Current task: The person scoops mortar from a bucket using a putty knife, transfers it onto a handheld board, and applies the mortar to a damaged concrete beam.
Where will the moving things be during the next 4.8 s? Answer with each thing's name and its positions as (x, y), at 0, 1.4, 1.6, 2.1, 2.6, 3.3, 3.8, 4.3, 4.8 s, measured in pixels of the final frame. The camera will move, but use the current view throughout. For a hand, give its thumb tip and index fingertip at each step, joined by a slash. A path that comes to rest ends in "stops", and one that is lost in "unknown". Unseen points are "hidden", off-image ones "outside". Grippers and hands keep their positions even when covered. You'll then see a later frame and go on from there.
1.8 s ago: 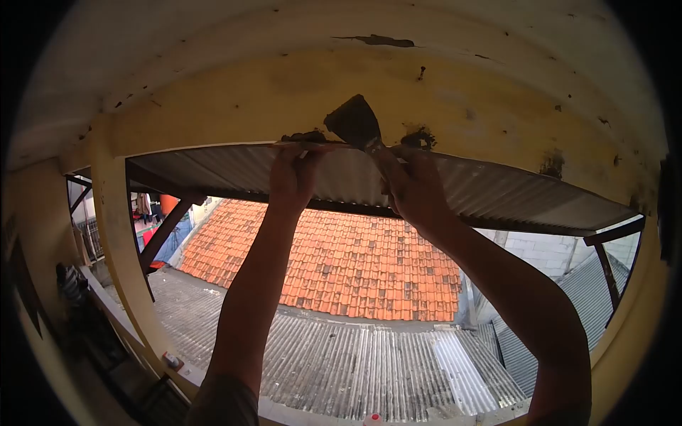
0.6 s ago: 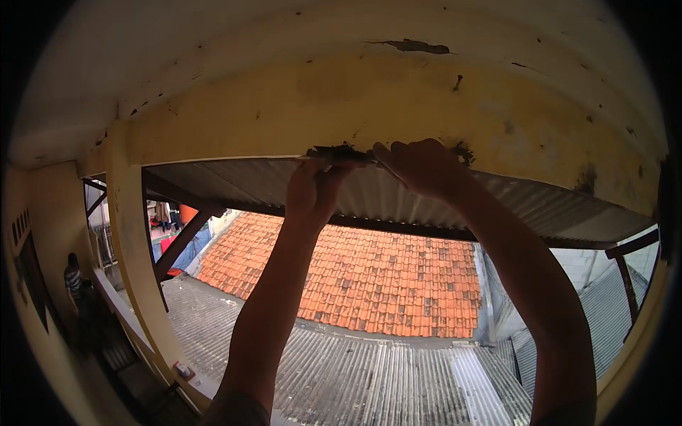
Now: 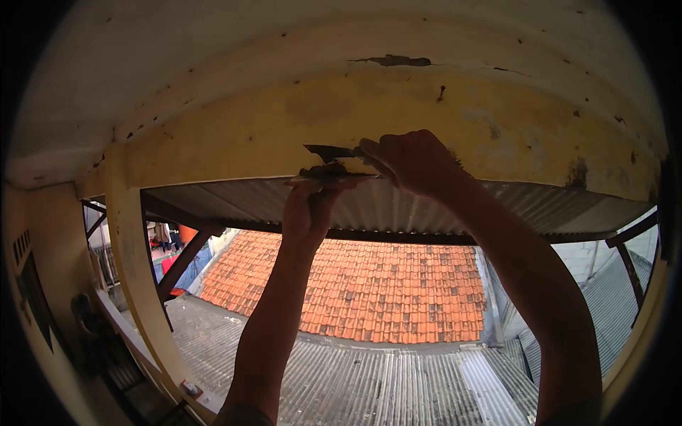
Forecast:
metal putty knife: (347, 153) (328, 165) (315, 174) (327, 158) (322, 146) (335, 138) (337, 143) (313, 162) (314, 167)
left hand: (318, 182)/(332, 174) (316, 183)/(324, 169) (316, 187)/(321, 171) (319, 188)/(321, 166) (319, 185)/(324, 172) (316, 186)/(319, 166) (315, 189)/(322, 175) (319, 190)/(323, 185) (321, 191)/(320, 175)
right hand: (373, 161)/(372, 144) (347, 154)/(347, 145) (332, 159)/(328, 148) (334, 150)/(332, 133) (325, 136)/(322, 115) (343, 139)/(341, 109) (347, 129)/(350, 109) (307, 151)/(302, 134) (303, 143)/(304, 144)

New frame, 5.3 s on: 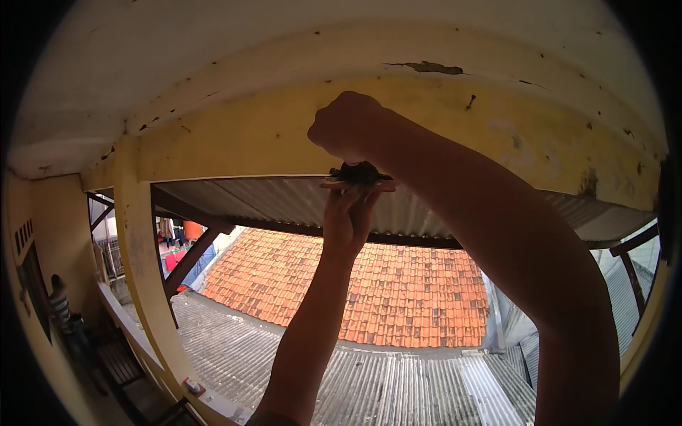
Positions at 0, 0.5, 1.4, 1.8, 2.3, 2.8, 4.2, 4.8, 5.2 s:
metal putty knife: (357, 167) (345, 156) (355, 132) (366, 141) (382, 154) hidden hidden (392, 114) (427, 163)
flat red mortar board: (358, 184) (360, 183) (360, 183) (344, 187) (361, 191) (332, 198) (347, 193) (361, 191) (361, 189)
left hand: (358, 188)/(360, 173) (358, 187)/(357, 173) (358, 184)/(360, 168) (358, 188)/(356, 173) (360, 194)/(368, 180) (352, 191)/(355, 179) (358, 196)/(357, 187) (356, 191)/(366, 181) (360, 183)/(364, 167)
right hand: (355, 146)/(344, 140) (347, 140)/(335, 131) (369, 127)/(364, 97) (343, 167)/(337, 160) (390, 135)/(384, 130) (342, 197)/(353, 187) (377, 192)/(385, 189) (407, 96)/(420, 77) (452, 169)/(463, 155)

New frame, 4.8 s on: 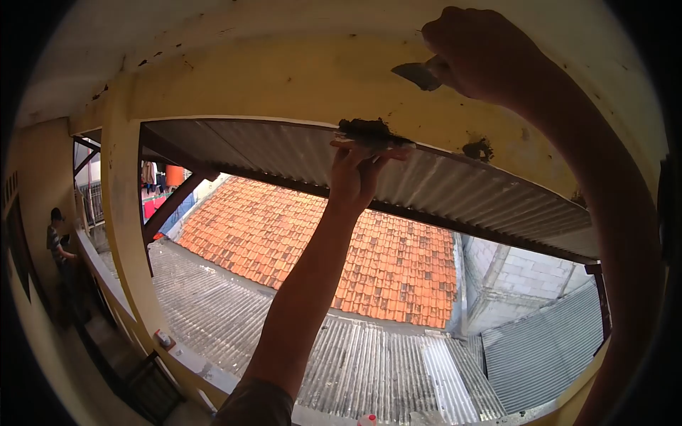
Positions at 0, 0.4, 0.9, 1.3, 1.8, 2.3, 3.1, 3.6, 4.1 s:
metal putty knife: (429, 73) (449, 128) (495, 158) (527, 188) (516, 230) (509, 269) (502, 295) (498, 300) (499, 312)
flat red mortar board: (372, 145) (373, 142) (381, 135) (373, 134) (359, 170) (379, 150) (375, 150) (374, 152) (361, 150)
left hand: (367, 143)/(379, 135) (372, 136)/(379, 122) (373, 121)/(381, 111) (354, 122)/(367, 112) (355, 158)/(366, 153) (370, 151)/(384, 139) (354, 150)/(374, 141) (356, 156)/(373, 143) (338, 148)/(349, 135)
right hand: (448, 61)/(464, 48) (472, 140)/(484, 130) (518, 169)/(530, 164) (545, 200)/(558, 200) (528, 240)/(537, 234) (522, 279)/(536, 276) (515, 303)/(530, 302) (511, 308)/(526, 307) (511, 319)/(527, 318)

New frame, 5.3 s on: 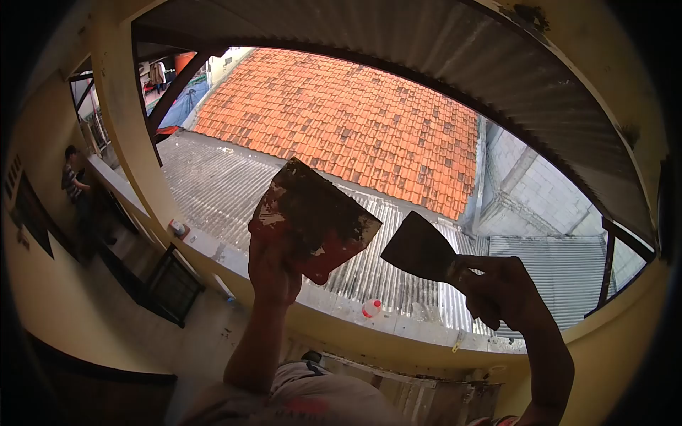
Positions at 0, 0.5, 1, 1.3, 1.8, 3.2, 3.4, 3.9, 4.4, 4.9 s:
metal putty knife: (439, 262) (412, 278) (413, 262) (413, 260) (395, 250) (397, 248) (401, 241) (410, 127) outside outside
flat red mortar board: (313, 222) (324, 226) (368, 268) (346, 267) (343, 264) (360, 228) (353, 219) (323, 215) (320, 238) (310, 238)
left hand: (286, 234)/(280, 208) (303, 259)/(288, 223) (350, 289)/(340, 238) (331, 291)/(352, 244) (302, 262)/(311, 240) (327, 265)/(357, 232) (316, 254)/(349, 225) (304, 226)/(300, 198) (303, 248)/(296, 218) (294, 249)/(287, 219)
right hand: (466, 273)/(453, 262) (437, 296)/(422, 280) (441, 283)/(425, 263) (437, 276)/(417, 260) (407, 276)/(397, 253) (418, 262)/(404, 253) (423, 255)/(408, 247) (440, 156)/(417, 140) outside/(416, 1) outside

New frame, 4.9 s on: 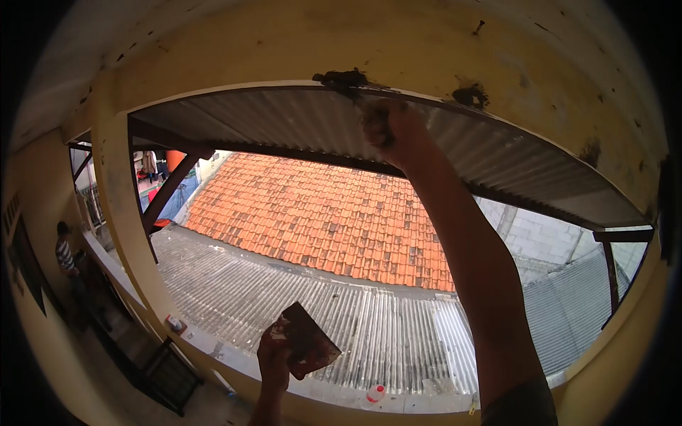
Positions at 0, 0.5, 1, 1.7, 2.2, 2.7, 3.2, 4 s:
metal putty knife: (357, 99) (401, 100) (354, 106) (414, 106) (379, 105) (391, 120) (396, 108) (399, 143)
flat red mortar board: (303, 340) (294, 338) (318, 317) (300, 330) (321, 324) (314, 334) (312, 338) (308, 348)
left hand: (289, 350)/(280, 325) (279, 347)/(271, 322) (299, 326)/(292, 302) (283, 336)/(277, 318) (301, 329)/(297, 311) (295, 342)/(292, 324) (296, 348)/(293, 329) (290, 345)/(287, 327)
right hand: (377, 102)/(364, 104) (430, 102)/(420, 107) (384, 117)/(377, 123) (449, 115)/(441, 121) (409, 114)/(396, 120) (424, 135)/(404, 138) (416, 119)/(404, 123) (424, 156)/(411, 158)

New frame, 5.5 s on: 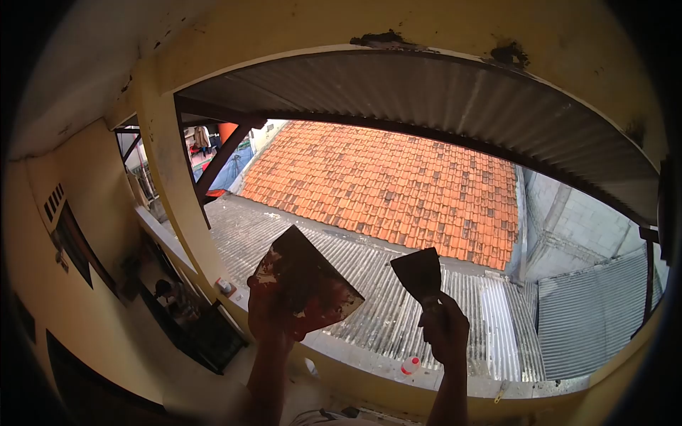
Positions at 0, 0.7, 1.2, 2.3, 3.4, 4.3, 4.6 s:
metal putty knife: (424, 290) (449, 332) (449, 316) (418, 294) (384, 89) (372, 56) (388, 42)
flat red mortar board: (304, 284) (293, 341) (345, 322) (384, 275) (341, 255) (352, 86) (361, 78)
left hand: (264, 296)/(271, 279) (255, 330)/(283, 325) (304, 306)/(330, 301) (361, 296)/(384, 276) (302, 238)/(315, 231) (317, 88)/(331, 81) (318, 79)/(327, 71)
right hand: (425, 320)/(431, 296) (459, 362)/(470, 321) (456, 350)/(465, 313) (431, 311)/(428, 295) (403, 112)/(398, 96) (403, 66)/(381, 51) (414, 43)/(389, 28)

